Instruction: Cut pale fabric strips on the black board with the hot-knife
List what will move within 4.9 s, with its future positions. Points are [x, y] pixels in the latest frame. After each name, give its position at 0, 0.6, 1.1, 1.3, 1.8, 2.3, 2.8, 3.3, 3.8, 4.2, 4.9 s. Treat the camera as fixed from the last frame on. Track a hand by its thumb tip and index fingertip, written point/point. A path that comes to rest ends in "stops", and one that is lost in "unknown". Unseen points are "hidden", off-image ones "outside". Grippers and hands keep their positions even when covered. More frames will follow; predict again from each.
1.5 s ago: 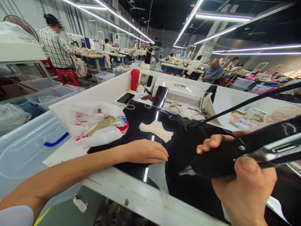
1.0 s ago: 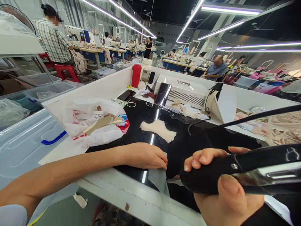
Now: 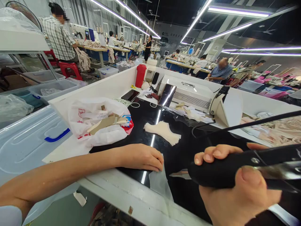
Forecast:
black hot-knife cutter: [252, 168] [233, 153] [229, 147] [233, 142] [235, 134] [247, 132] outside hidden hidden hidden hidden
pale translucent fabric piece: [159, 181] [160, 182] [160, 182] [160, 182] [160, 180] [159, 177] [158, 177] [173, 193] [169, 183] [166, 167] [165, 129]
left hand: [159, 172]/[162, 175] [160, 173]/[161, 174] [160, 172]/[162, 174] [159, 172]/[161, 172] [158, 172]/[161, 172] [159, 168]/[163, 167] [156, 174]/[152, 165] [164, 181]/[164, 182] [171, 184]/[170, 162] [176, 172]/[165, 164] [161, 124]/[159, 123]
right hand: [232, 159]/[252, 148] [212, 148]/[226, 138] [207, 142]/[222, 134] [208, 136]/[222, 130] [206, 131]/[218, 126] [206, 130]/[220, 126] [249, 148]/[249, 141] [182, 177]/[170, 163] [172, 172]/[174, 174] [176, 160]/[174, 164] [173, 129]/[169, 130]

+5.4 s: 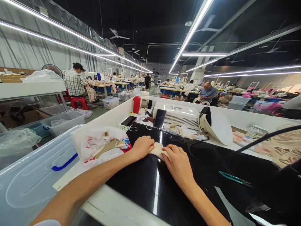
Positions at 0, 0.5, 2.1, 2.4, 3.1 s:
pale translucent fabric piece: [234, 213] [234, 213] [200, 219] [175, 196] [176, 194]
left hand: [154, 147]/[153, 148] [159, 161]/[158, 162] [189, 220]/[188, 212] [162, 193]/[163, 197] [164, 203]/[169, 196]

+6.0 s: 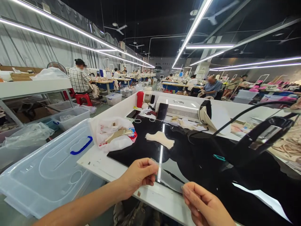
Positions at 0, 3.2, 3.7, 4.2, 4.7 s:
pale translucent fabric piece: [170, 175] [170, 174] [173, 167] stops
left hand: [161, 167]/[153, 174] [168, 175]/[163, 171] [168, 162]/[167, 163] [167, 165]/[163, 168] [163, 165]/[161, 169]

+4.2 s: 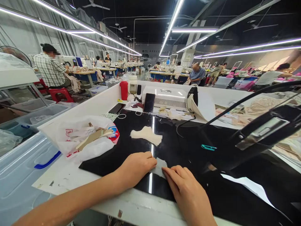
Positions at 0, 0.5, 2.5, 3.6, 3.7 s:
left hand: [154, 165]/[150, 168] [151, 165]/[149, 170] [160, 172]/[162, 172] [161, 173]/[161, 174] [161, 174]/[161, 174]

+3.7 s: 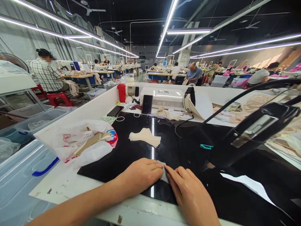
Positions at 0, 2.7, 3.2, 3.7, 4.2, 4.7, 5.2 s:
black hot-knife cutter: [251, 133] hidden [212, 132] [203, 131] stops
pale translucent fabric piece: [164, 172] [168, 177] stops
left hand: [161, 176]/[161, 176] [169, 187]/[161, 177] stops

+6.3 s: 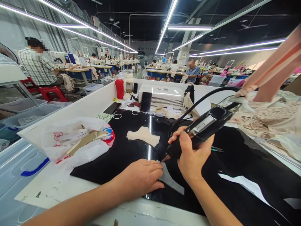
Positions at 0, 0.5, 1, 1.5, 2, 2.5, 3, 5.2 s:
black hot-knife cutter: [200, 131] [198, 128] [199, 129] [255, 157] [254, 157] [256, 158] [258, 156] [216, 143]
pale translucent fabric piece: [167, 177] [167, 177] [168, 178] [167, 176] [169, 177] [169, 176] [169, 176] [159, 171]
left hand: [165, 189]/[163, 177] [165, 188]/[162, 177] [165, 188]/[163, 176] [164, 186]/[164, 175] [167, 190]/[168, 179] [180, 205]/[180, 187] [180, 203]/[179, 185] [137, 172]/[141, 162]
right hand: [178, 131]/[194, 131] [178, 129]/[192, 130] [182, 129]/[195, 131] [220, 154]/[239, 139] [220, 155]/[240, 144] [221, 156]/[236, 150] [223, 154]/[238, 153] [186, 145]/[203, 134]

